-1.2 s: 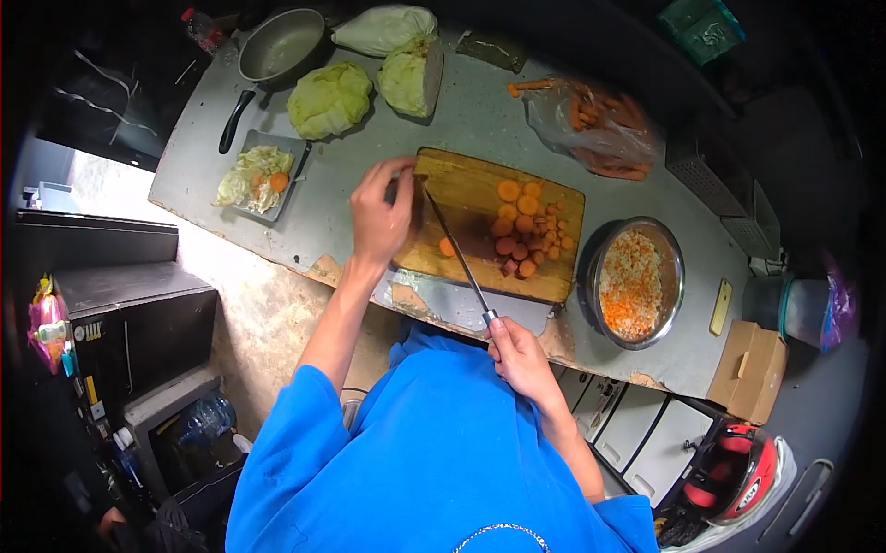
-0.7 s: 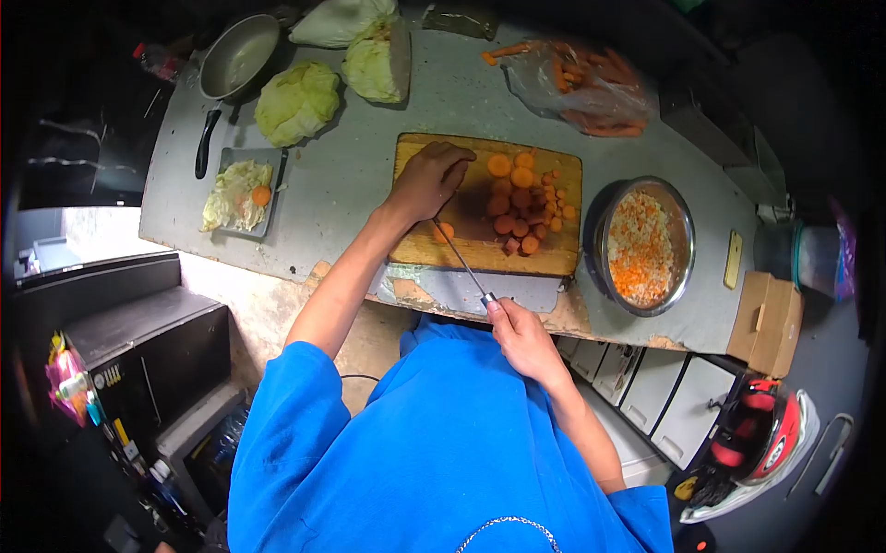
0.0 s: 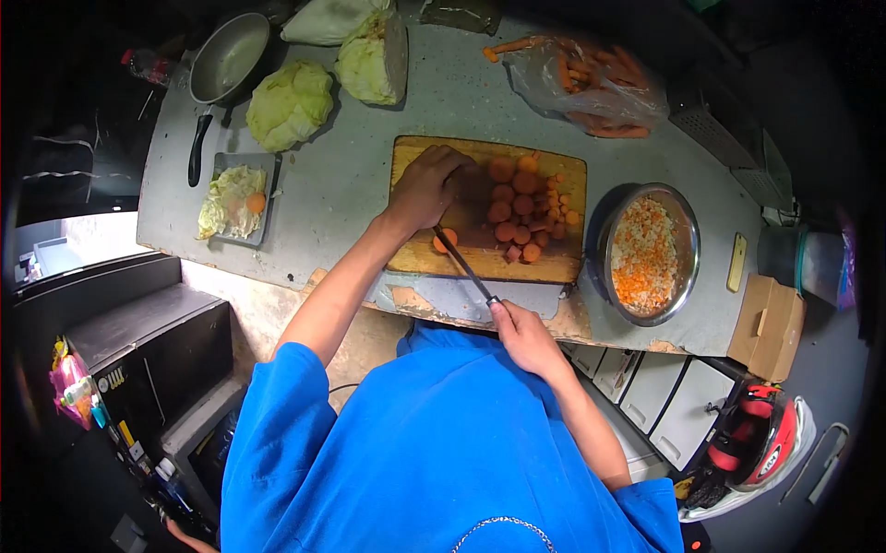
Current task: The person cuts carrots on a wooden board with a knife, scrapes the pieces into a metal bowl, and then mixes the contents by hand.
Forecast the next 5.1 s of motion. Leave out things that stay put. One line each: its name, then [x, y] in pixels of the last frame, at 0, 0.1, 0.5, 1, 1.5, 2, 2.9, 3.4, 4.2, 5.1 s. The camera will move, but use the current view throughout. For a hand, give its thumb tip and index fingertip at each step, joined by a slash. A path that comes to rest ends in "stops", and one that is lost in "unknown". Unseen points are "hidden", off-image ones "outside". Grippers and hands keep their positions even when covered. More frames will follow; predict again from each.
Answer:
kitchen knife: [462, 263] [465, 262] [466, 266] [467, 264] [471, 261] [468, 259] [468, 257] [480, 254] [488, 251] [465, 261]
left hand: [461, 177]/[470, 163] [461, 172]/[468, 162] [457, 170]/[466, 162] [456, 172]/[466, 164] [452, 168]/[458, 161] [451, 170]/[458, 164] [456, 166]/[464, 161] [456, 161]/[461, 156] [443, 237]/[449, 225] [440, 246]/[437, 235]
right hand: [492, 305]/[499, 325] [498, 301]/[507, 327] [495, 303]/[503, 326] [495, 302]/[505, 317] [504, 294]/[511, 316] [502, 290]/[508, 301] [502, 305]/[493, 272] [518, 298]/[503, 268] [521, 309]/[512, 280] [497, 320]/[491, 290]

